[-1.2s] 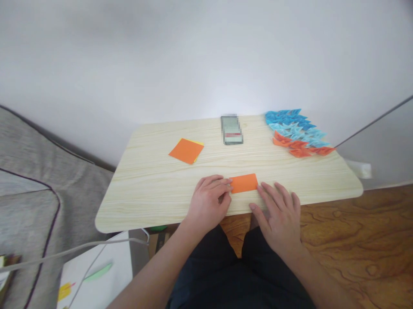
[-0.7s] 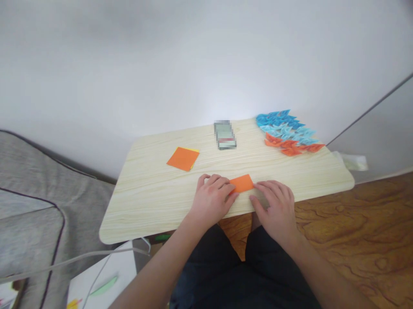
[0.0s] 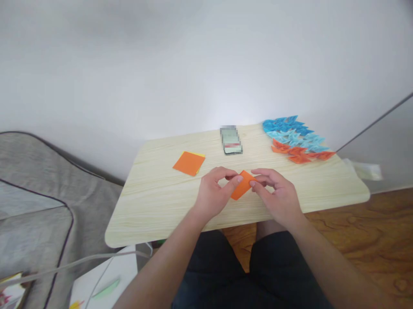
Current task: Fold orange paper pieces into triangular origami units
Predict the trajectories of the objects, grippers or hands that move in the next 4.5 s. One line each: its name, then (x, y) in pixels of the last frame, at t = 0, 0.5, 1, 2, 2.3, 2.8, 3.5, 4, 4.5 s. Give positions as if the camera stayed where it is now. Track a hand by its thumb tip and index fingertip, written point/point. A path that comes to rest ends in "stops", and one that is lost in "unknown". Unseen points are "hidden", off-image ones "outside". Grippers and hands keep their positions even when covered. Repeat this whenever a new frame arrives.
folded orange paper: (242, 185) (231, 151) (226, 153) (227, 155) (225, 157) (224, 154) (222, 152) stops
left hand: (241, 179)/(239, 178) (228, 142)/(229, 145) (223, 147)/(225, 150) (223, 149)/(224, 151) (222, 148)/(223, 152) (221, 145)/(219, 150) (217, 144)/(217, 149) stops
right hand: (253, 182)/(253, 172) (239, 141)/(237, 140) (232, 147)/(231, 146) (233, 146)/(235, 151) (231, 148)/(233, 154) (229, 151)/(230, 159) (226, 157)/(230, 168) (227, 156)/(232, 167) (228, 155)/(232, 164)

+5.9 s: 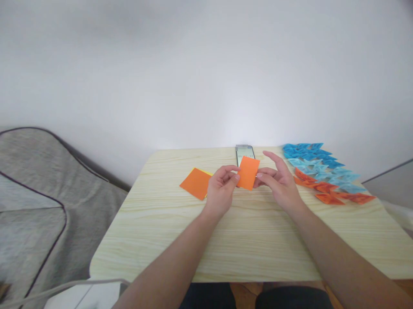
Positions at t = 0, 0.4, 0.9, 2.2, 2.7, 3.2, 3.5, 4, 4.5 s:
folded orange paper: (248, 173) (248, 172) (248, 174) (249, 189) stops
left hand: (242, 175)/(240, 171) (237, 176)/(241, 171) (251, 185)/(246, 185) (245, 181)/(246, 181) (246, 180)/(245, 179) stops
right hand: (258, 175)/(261, 155) (254, 180)/(252, 177) (255, 177)/(256, 176) (251, 185)/(254, 183) (253, 180)/(252, 179) (253, 181)/(252, 180) (252, 180)/(252, 179) (253, 179)/(251, 180) (251, 181)/(250, 183)

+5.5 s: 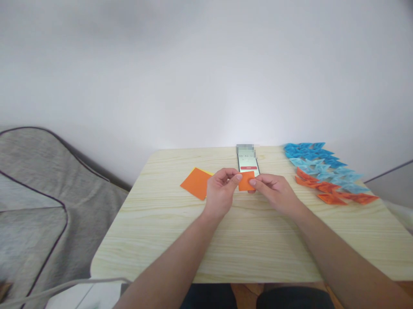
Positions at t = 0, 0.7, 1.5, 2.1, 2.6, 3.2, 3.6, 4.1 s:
folded orange paper: (246, 181) (246, 180) (249, 179) (248, 177) (251, 186) (269, 224) (268, 231) (268, 233)
left hand: (244, 175)/(240, 176) (243, 174)/(239, 175) (247, 181)/(243, 168) (244, 181)/(247, 168) (246, 185)/(249, 186) (262, 242)/(268, 244) (263, 245)/(264, 248) (264, 246)/(263, 251)
right hand: (250, 182)/(249, 190) (250, 185)/(251, 195) (255, 177)/(254, 181) (254, 177)/(253, 177) (252, 179)/(250, 181) (275, 227)/(272, 215) (280, 239)/(272, 234) (276, 245)/(274, 241)

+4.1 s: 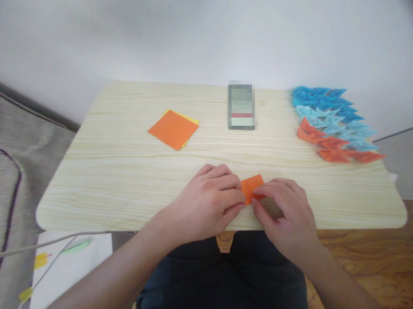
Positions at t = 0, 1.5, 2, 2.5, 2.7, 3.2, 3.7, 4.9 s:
folded orange paper: (251, 188) (251, 187) (249, 185) (249, 186) (248, 187) (252, 200) (249, 207) (245, 210)
left hand: (244, 201)/(242, 205) (238, 192)/(235, 194) (239, 191)/(236, 191) (233, 187)/(235, 190) (231, 187)/(233, 190) (239, 198)/(243, 197) (243, 211)/(243, 199) (238, 220)/(242, 226)
right hand: (258, 200)/(256, 197) (254, 200)/(253, 197) (252, 200)/(246, 195) (252, 201)/(244, 194) (252, 206)/(244, 194) (262, 231)/(250, 220) (264, 229)/(255, 226) (253, 212)/(255, 213)

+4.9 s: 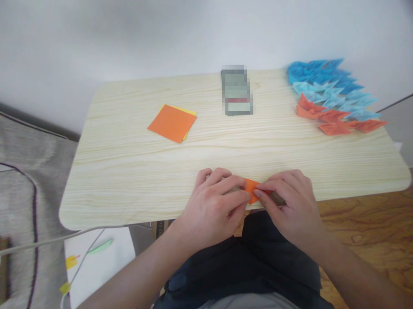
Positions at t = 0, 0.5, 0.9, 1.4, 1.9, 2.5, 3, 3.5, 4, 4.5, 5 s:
folded orange paper: (252, 190) (253, 190) (253, 189) (254, 190) (253, 188) (253, 188) (253, 188) (254, 189) (259, 190) stops
left hand: (246, 199)/(250, 204) (251, 195)/(254, 195) (254, 198)/(254, 196) (249, 196)/(254, 195) (251, 198)/(254, 196) (252, 198)/(253, 197) (252, 196)/(254, 194) (254, 196)/(258, 190) (253, 197)/(256, 192) (253, 197)/(259, 192) (253, 198)/(259, 195)
right hand: (259, 191)/(261, 192) (262, 189)/(262, 189) (262, 189)/(263, 190) (262, 194)/(264, 196) (260, 192)/(261, 194) (260, 190)/(262, 190) (259, 189)/(262, 191) (260, 190)/(262, 187) (271, 190)/(272, 177) (267, 190)/(266, 188) (275, 190)/(272, 187)

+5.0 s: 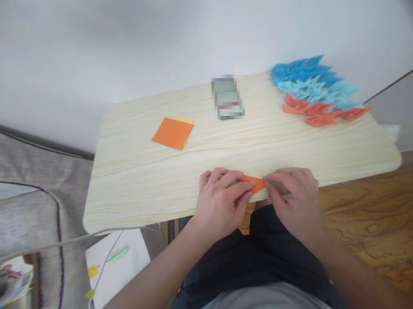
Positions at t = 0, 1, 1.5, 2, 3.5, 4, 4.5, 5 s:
folded orange paper: (256, 184) (241, 197) stops
left hand: (250, 192)/(255, 188) (237, 209)/(243, 201) (233, 208)/(239, 205) (234, 207)/(238, 206) (232, 208)/(239, 205) (231, 209)/(239, 204) (231, 210)/(237, 206) (234, 206)/(238, 207)
right hand: (269, 183)/(266, 180) (251, 205)/(247, 199) (252, 206)/(248, 200) (252, 205)/(247, 201) (253, 206)/(248, 202) (250, 206)/(247, 203) stops

